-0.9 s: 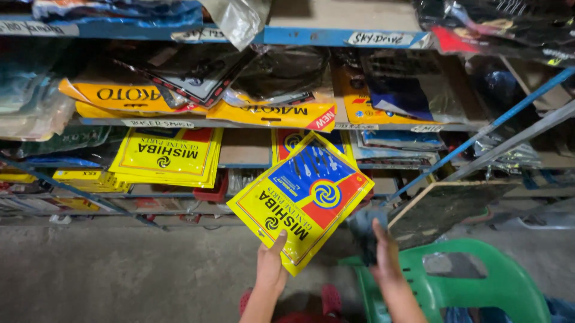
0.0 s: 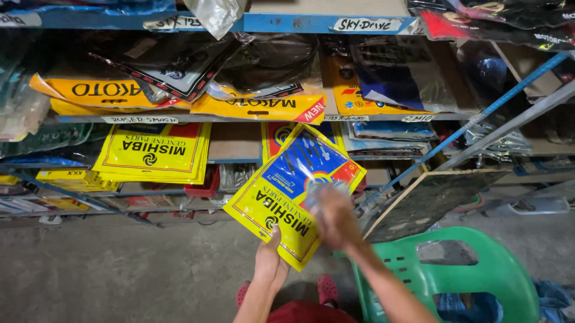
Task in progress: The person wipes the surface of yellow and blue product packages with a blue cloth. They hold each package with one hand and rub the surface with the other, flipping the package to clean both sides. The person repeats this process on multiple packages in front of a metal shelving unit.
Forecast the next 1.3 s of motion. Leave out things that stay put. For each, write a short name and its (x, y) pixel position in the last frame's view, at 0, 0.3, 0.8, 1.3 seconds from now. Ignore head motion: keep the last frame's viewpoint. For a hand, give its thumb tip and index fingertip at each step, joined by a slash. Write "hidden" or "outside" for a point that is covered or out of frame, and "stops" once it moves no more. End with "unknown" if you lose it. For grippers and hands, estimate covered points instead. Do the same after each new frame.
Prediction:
blue cloth: (323, 194) (312, 203) (327, 178) (305, 211)
right hand: (312, 205)/(305, 207) (293, 225)/(291, 201) (321, 186)/(321, 169) (295, 231)/(287, 211)

